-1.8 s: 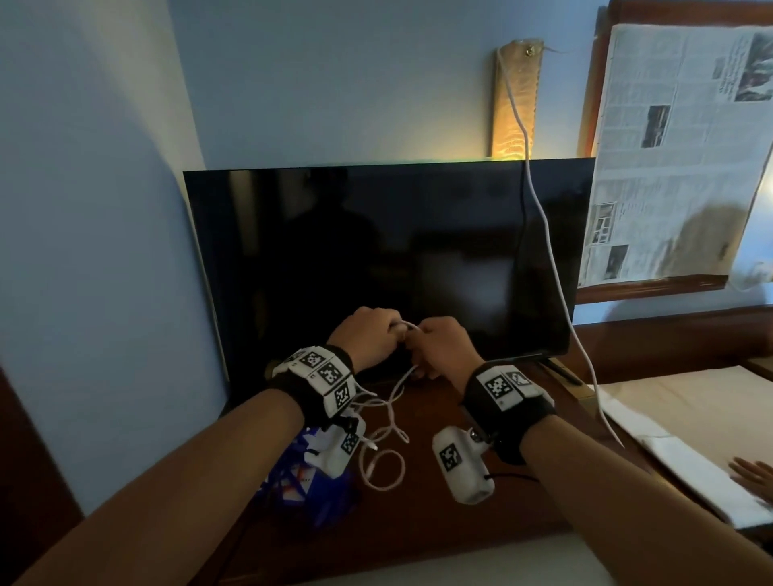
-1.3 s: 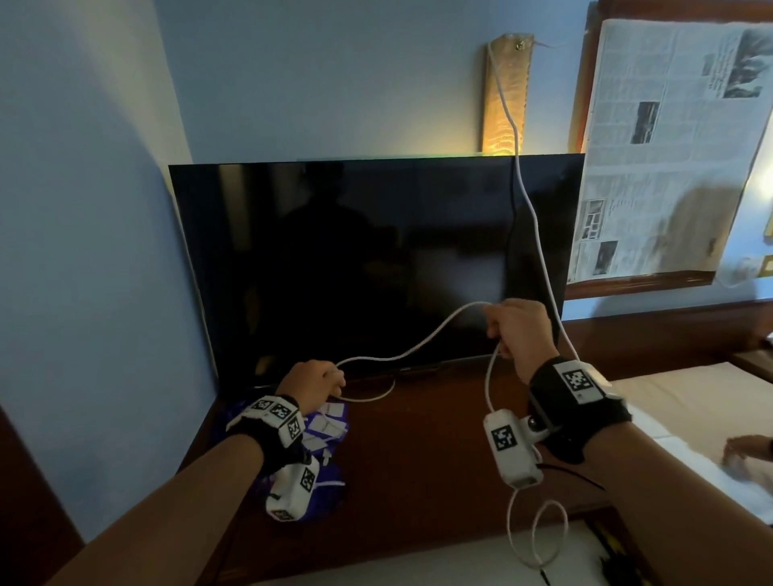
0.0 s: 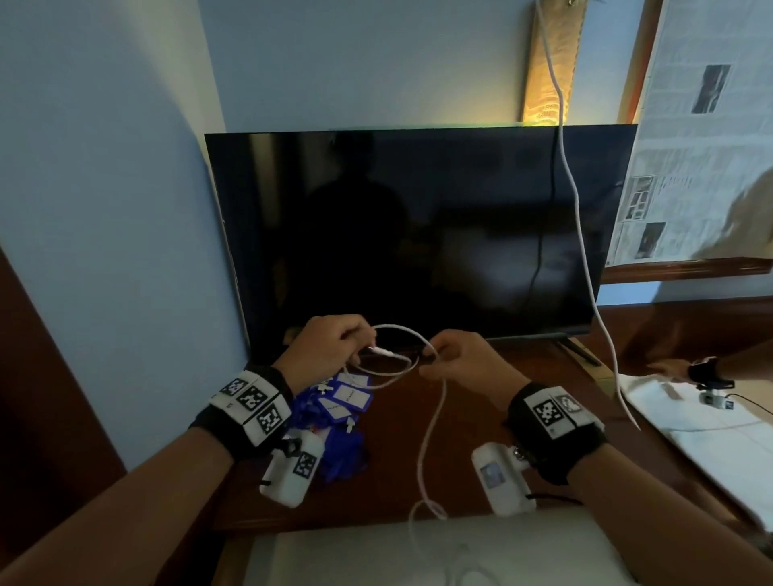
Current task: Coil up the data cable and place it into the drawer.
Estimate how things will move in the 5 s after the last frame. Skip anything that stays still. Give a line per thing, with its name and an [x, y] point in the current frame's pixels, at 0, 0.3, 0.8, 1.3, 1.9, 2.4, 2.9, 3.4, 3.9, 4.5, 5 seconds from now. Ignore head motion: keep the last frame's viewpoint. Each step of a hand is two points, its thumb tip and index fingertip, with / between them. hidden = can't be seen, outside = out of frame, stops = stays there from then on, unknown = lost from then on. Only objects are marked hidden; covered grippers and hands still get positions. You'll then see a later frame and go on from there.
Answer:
white data cable: [425, 344] [430, 348] [419, 364] [389, 421] [448, 436] [421, 456] [397, 422] [364, 461] [385, 454] [399, 467] [404, 473]
left hand: [368, 331]/[373, 345] [359, 377]/[349, 393] [283, 339]/[295, 359] [364, 341]/[378, 348] [411, 399]/[422, 434] [387, 422]/[389, 462] [321, 394]/[326, 419] [338, 385]/[356, 401] [368, 412]/[381, 441] [376, 436]/[392, 461] [378, 440]/[398, 474]
right hand: [421, 372]/[426, 361] [443, 352]/[462, 347] [474, 384]/[486, 385] [413, 437]/[418, 446] [470, 392]/[464, 415] [472, 398]/[463, 420] [458, 465]/[470, 472] [388, 499]/[395, 516] [397, 448]/[407, 479] [420, 452]/[428, 488] [423, 438]/[428, 472]

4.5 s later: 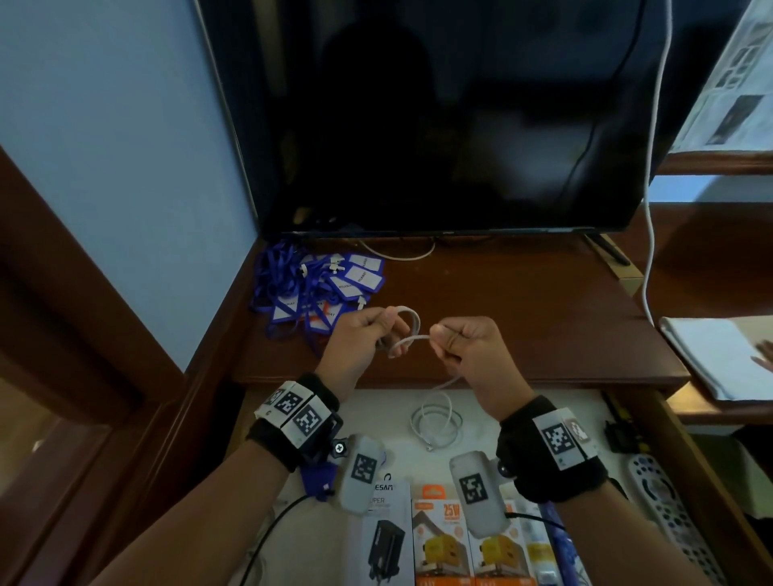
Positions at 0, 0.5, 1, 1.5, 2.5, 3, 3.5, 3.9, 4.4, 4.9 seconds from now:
white data cable: [412, 337] [416, 342] [396, 348] [361, 322] [360, 341] [380, 344] [403, 367] [402, 390] [374, 358] [311, 334]
left hand: [389, 307]/[405, 332] [391, 310]/[410, 343] [376, 313]/[384, 340] [324, 300]/[344, 307] [327, 324]/[349, 328] [354, 327]/[375, 338] [388, 338]/[401, 375] [396, 349]/[386, 382] [347, 327]/[352, 357] [282, 319]/[299, 331]
right hand: [435, 325]/[441, 358] [439, 311]/[443, 343] [431, 345]/[441, 374] [427, 381]/[428, 392] [398, 368]/[390, 385] [402, 356]/[393, 377] [420, 338]/[420, 360] [406, 350]/[399, 374] [390, 366]/[396, 375] [348, 405]/[353, 409]

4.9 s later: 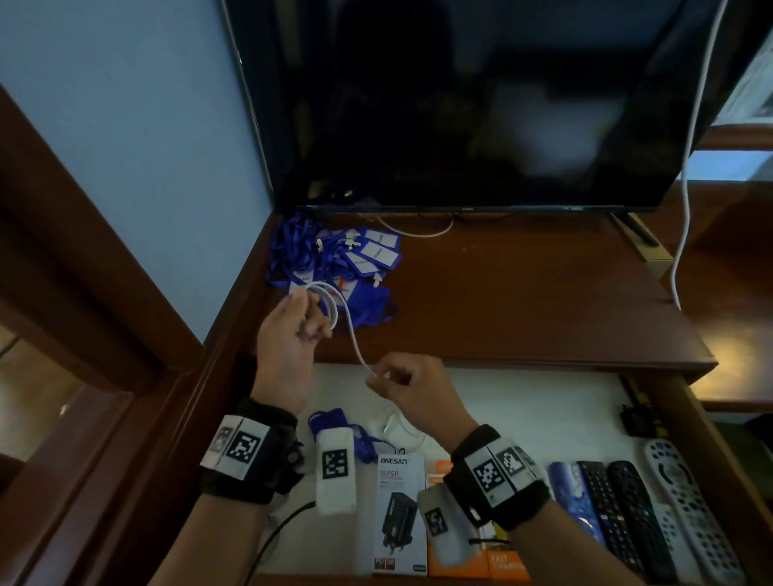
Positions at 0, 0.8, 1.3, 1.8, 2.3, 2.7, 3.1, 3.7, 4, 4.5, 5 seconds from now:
white data cable: [331, 307] [404, 379] [361, 331] [316, 318] [349, 340] [378, 371] [378, 389] [384, 390] [369, 370] [342, 341] [358, 348]
left hand: [302, 292]/[319, 304] [387, 345]/[398, 371] [321, 312]/[341, 323] [319, 315]/[325, 323] [342, 334]/[359, 347] [366, 347]/[386, 369] [369, 360]/[376, 387] [377, 361]/[369, 393] [351, 346]/[352, 375] [325, 333]/[344, 334] [356, 346]/[375, 347]
right hand: [367, 380]/[372, 384] [394, 349]/[410, 357] [405, 370]/[418, 375] [358, 390]/[360, 391] [361, 372]/[354, 382] [379, 358]/[394, 355] [381, 367]/[381, 358] [389, 369]/[385, 378] [392, 382]/[406, 389] [409, 390]/[413, 401] [391, 384]/[391, 396]

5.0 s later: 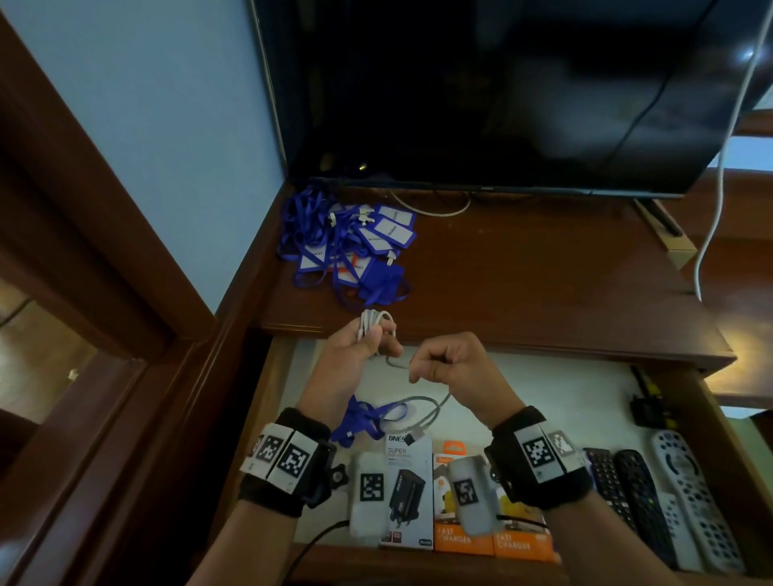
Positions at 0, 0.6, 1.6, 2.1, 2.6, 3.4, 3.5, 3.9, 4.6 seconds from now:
white data cable: [377, 326] [410, 374] [317, 320] [349, 320] [403, 357] [392, 355] [381, 353] [385, 320] [390, 319]
left hand: [375, 324]/[394, 326] [400, 350]/[411, 373] [288, 308]/[305, 314] [346, 311]/[359, 333] [393, 344]/[406, 364] [375, 333]/[381, 360] [367, 330]/[369, 356] [360, 299]/[374, 323] [378, 303]/[390, 318]
right hand: [410, 364]/[411, 376] [413, 350]/[426, 352] [441, 356]/[456, 361] [412, 406]/[410, 406] [431, 365]/[431, 375] [429, 353]/[440, 358] [419, 379]/[437, 378] [426, 351]/[437, 350] [436, 338]/[429, 348]

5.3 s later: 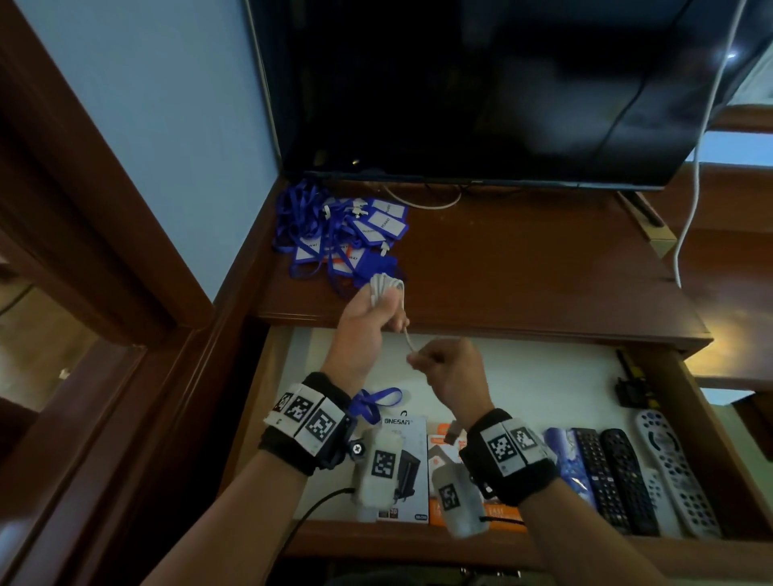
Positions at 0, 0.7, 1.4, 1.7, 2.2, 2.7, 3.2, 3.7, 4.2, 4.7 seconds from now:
white data cable: [388, 294] [407, 354] [409, 364] [412, 345] [410, 340] [393, 348] [403, 370] [397, 346] [401, 352] [399, 356]
left hand: [391, 289]/[401, 307] [423, 349]/[419, 369] [414, 332]/[423, 333] [406, 348]/[408, 325] [407, 339]/[409, 323] [394, 347]/[395, 340] [401, 367]/[404, 344] [398, 339]/[401, 323] [396, 344]/[399, 330] [393, 347]/[402, 336]
right hand: [407, 354]/[415, 368] [403, 384]/[412, 334] [415, 357]/[421, 366] [419, 348]/[424, 349] [415, 345]/[420, 346] [418, 332]/[424, 333] [421, 340]/[417, 341] [403, 335]/[403, 344] [411, 358]/[410, 354] [400, 355]/[412, 338]

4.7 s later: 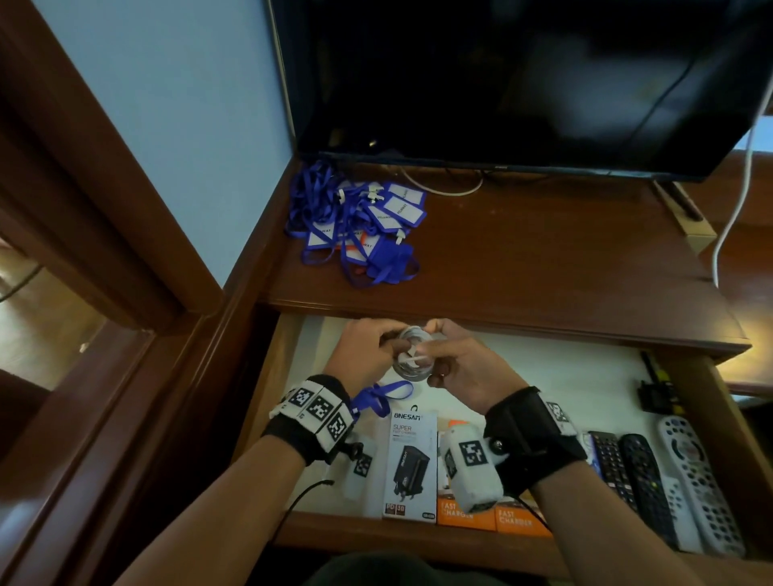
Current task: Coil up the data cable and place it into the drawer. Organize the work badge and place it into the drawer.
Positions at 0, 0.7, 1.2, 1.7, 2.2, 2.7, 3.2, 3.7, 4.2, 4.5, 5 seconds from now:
white data cable: [413, 353] [400, 331] [410, 316] [417, 311] [422, 326] [419, 325] [413, 323] [406, 322] [412, 319] [400, 321] [386, 353]
left hand: [407, 343]/[416, 331] [392, 323]/[391, 312] [399, 310]/[395, 308] [410, 321]/[402, 320] [408, 318]/[412, 303] [409, 316]/[412, 299] [404, 319]/[403, 302] [397, 319]/[396, 306] [401, 316]/[398, 312] [385, 311]/[391, 313] [381, 352]/[374, 343]
right hand: [414, 352]/[427, 335] [426, 342]/[434, 362] [431, 323]/[429, 345] [433, 313]/[424, 312] [424, 331]/[420, 337] [421, 333]/[405, 338] [414, 332]/[410, 334] [413, 322]/[416, 332] [424, 323]/[432, 318] [414, 326]/[417, 320] [396, 360]/[399, 362]

